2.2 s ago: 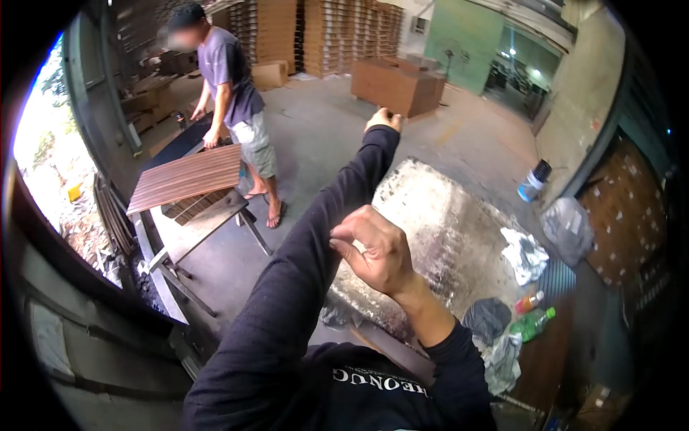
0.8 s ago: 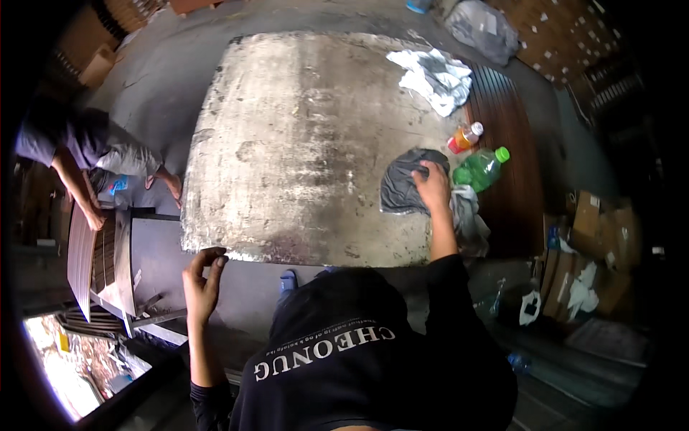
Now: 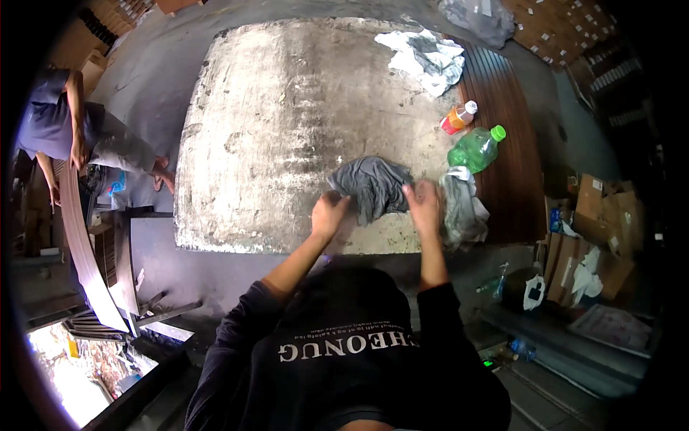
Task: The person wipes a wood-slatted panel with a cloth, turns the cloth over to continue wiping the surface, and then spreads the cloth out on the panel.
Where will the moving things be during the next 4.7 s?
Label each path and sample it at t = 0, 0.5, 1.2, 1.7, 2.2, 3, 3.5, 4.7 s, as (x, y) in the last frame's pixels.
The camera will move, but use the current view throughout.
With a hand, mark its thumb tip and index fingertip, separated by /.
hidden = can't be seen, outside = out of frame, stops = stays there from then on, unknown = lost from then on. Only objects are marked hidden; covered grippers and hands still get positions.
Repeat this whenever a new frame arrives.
gray wiping cloth: (371, 189) (352, 192) (155, 110) (192, 147) (188, 74) (259, 33) (239, 47) (298, 42)
brown wood-slatted panel: (84, 250) (84, 250) (84, 250) (272, 135) (282, 148) (289, 152) (312, 158) (298, 166)
left hand: (347, 197)/(336, 197) (311, 203)/(311, 186) (125, 153)/(126, 134) (189, 151)/(190, 153) (181, 189)/(177, 182) (184, 184)/(189, 190) (187, 189)/(189, 186) (184, 191)/(184, 188)
right hand: (403, 187)/(418, 184) (404, 169)/(401, 151) (234, 70)/(211, 69) (233, 157)/(221, 112) (188, 100)/(184, 81) (250, 32)/(262, 18) (239, 65)/(245, 43) (283, 44)/(296, 27)

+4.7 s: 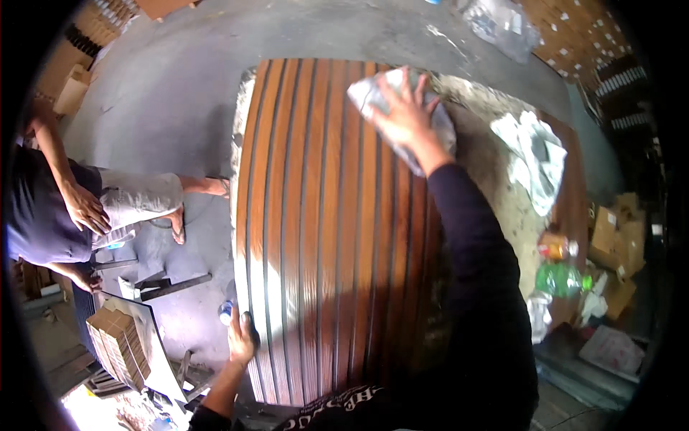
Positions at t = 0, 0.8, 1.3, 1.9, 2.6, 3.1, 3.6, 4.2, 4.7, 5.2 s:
gray wiping cloth: (405, 119) (342, 360) (316, 365) (352, 377) (403, 346) (392, 328) (360, 328) (344, 386) (364, 385) (379, 322)
brown wood-slatted panel: (339, 221) (342, 259) (342, 282) (331, 283) (343, 301) (342, 294) (344, 287) (341, 291) (336, 291) (342, 304)
left hand: (244, 318)/(236, 306) (246, 287)/(251, 283) (246, 282)/(254, 272) (245, 282)/(255, 272) (247, 289)/(249, 278) (243, 279)/(248, 272) (254, 279)/(260, 274) (250, 279)/(258, 276) (247, 285)/(252, 277) (245, 284)/(244, 268)
right hand: (369, 108)/(384, 77) (334, 383)/(320, 363) (310, 387)/(293, 367) (338, 400)/(323, 386) (375, 340)/(380, 317) (356, 329)/(382, 292) (337, 326)/(332, 299) (332, 401)/(315, 392) (358, 397)/(344, 394) (359, 322)/(361, 298)

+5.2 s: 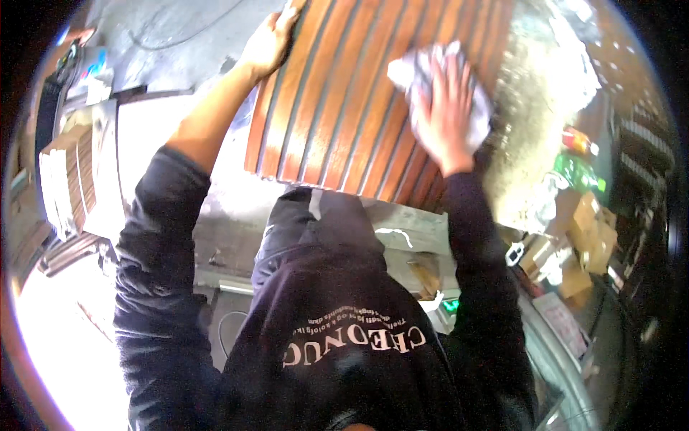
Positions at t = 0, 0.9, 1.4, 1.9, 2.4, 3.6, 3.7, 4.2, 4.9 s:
gray wiping cloth: (441, 95) (378, 36) outside (332, 113) outside (272, 113) (284, 103) (303, 132) outside
brown wood-slatted panel: (382, 86) (439, 11) outside outside outside (348, 36) (368, 40) (360, 38) outside
left hand: (293, 10)/(282, 16) (274, 67)/(280, 78) (272, 101)/(273, 100) (275, 72)/(284, 90) (275, 91)/(281, 93) outside/(307, 4) outside/(312, 0) outside (292, 31)/(288, 43)
right hand: (416, 90)/(433, 59) (324, 58)/(352, 10) unknown

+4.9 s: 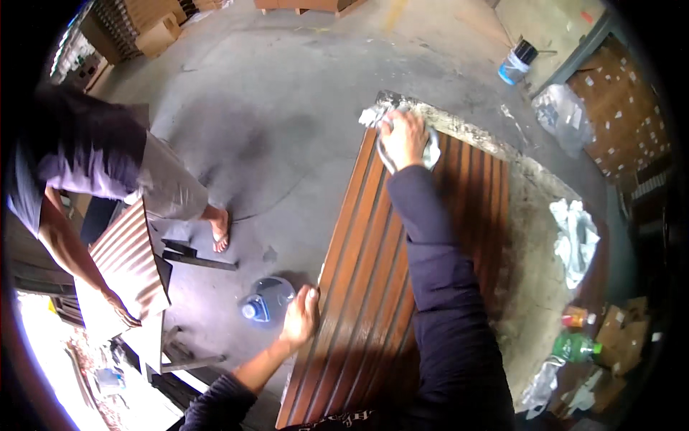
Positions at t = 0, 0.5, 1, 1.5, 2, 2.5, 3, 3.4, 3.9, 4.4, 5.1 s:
gray wiping cloth: (402, 137) (371, 211) (317, 395) outside (285, 430) (285, 430) (285, 430) (353, 343) (428, 371) (401, 390) outside
brown wood-slatted panel: (404, 269) (350, 337) outside outside outside outside outside outside (360, 367) (388, 325) (388, 325)
left hand: (311, 291)/(309, 292) (301, 274)/(307, 276) (244, 405)/(247, 399) (326, 426)/(323, 409) outside unknown
right hand: (377, 125)/(382, 120) (352, 190)/(354, 180) (328, 359)/(328, 355) (314, 362)/(311, 349) (519, 153)/(524, 138) (455, 234)/(457, 196) (313, 377)/(311, 359) (340, 318)/(349, 286) (458, 352)/(468, 326) (452, 383)/(438, 356) outside/(402, 378)

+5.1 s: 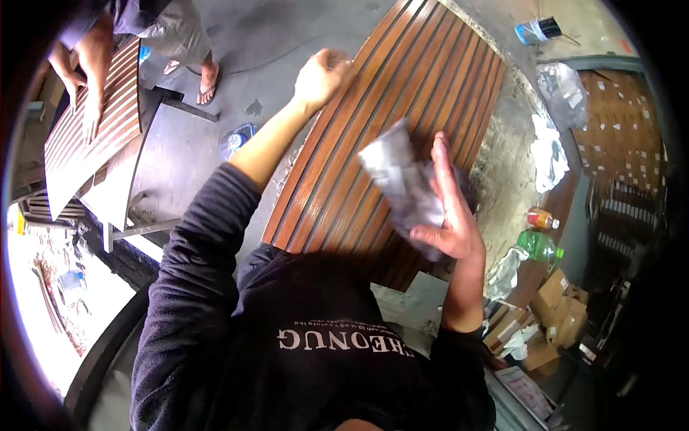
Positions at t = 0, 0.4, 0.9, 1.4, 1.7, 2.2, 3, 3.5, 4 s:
gray wiping cloth: (411, 189) (398, 149) (355, 201) (378, 168) (341, 205) (340, 234) (373, 186) (354, 211) (378, 178)
brown wood-slatted panel: (388, 140) (397, 138) (393, 142) (390, 162) (402, 163) (396, 167) (397, 168) (377, 167) (398, 138)
left hand: (351, 63)/(340, 59) (349, 84)/(331, 90) (343, 72)/(332, 85) (351, 68)/(344, 89) (353, 68)/(347, 85) (342, 67)/(334, 87) (352, 66)/(347, 85) (346, 72)/(337, 87) (345, 75)/(332, 95)
right hand: (414, 222)/(440, 144) (369, 156)/(373, 117) (326, 209)/(323, 179) (353, 152)/(361, 126) (301, 211)/(292, 184) (308, 254)/(298, 235) (359, 161)/(363, 157) (332, 203)/(336, 200) (355, 170)/(367, 151)

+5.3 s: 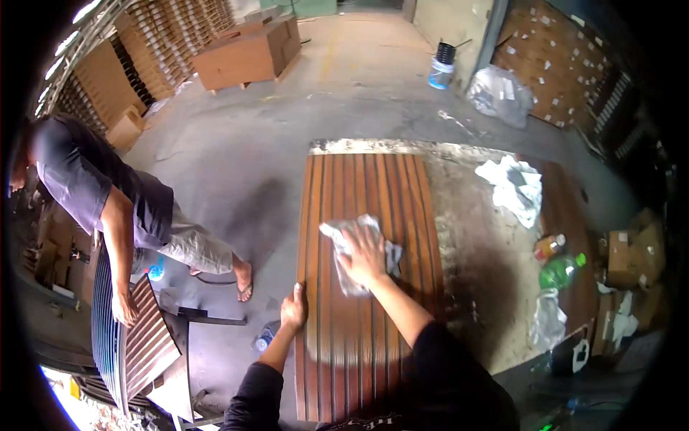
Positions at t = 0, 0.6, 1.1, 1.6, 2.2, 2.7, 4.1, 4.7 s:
gray wiping cloth: (361, 253) (407, 219) (400, 164) (394, 305) (385, 253) (369, 173) (365, 199) (395, 227)
brown wood-slatted panel: (366, 275) (367, 276) (349, 269) (364, 278) (367, 275) (361, 256) stops
left hand: (298, 284)/(301, 288) (299, 298)/(296, 298) (288, 301)/(285, 307) (300, 293)/(296, 286) (295, 269)/(294, 279) (292, 275)/(298, 298) (295, 275)/(301, 289) (293, 273)/(299, 286)
right hand: (340, 256)/(346, 230) (393, 208)/(403, 188) (391, 150)/(392, 138) (380, 304)/(374, 287) (362, 244)/(366, 218) (360, 153)/(364, 142) (354, 181)/(349, 178) (382, 212)/(380, 207)

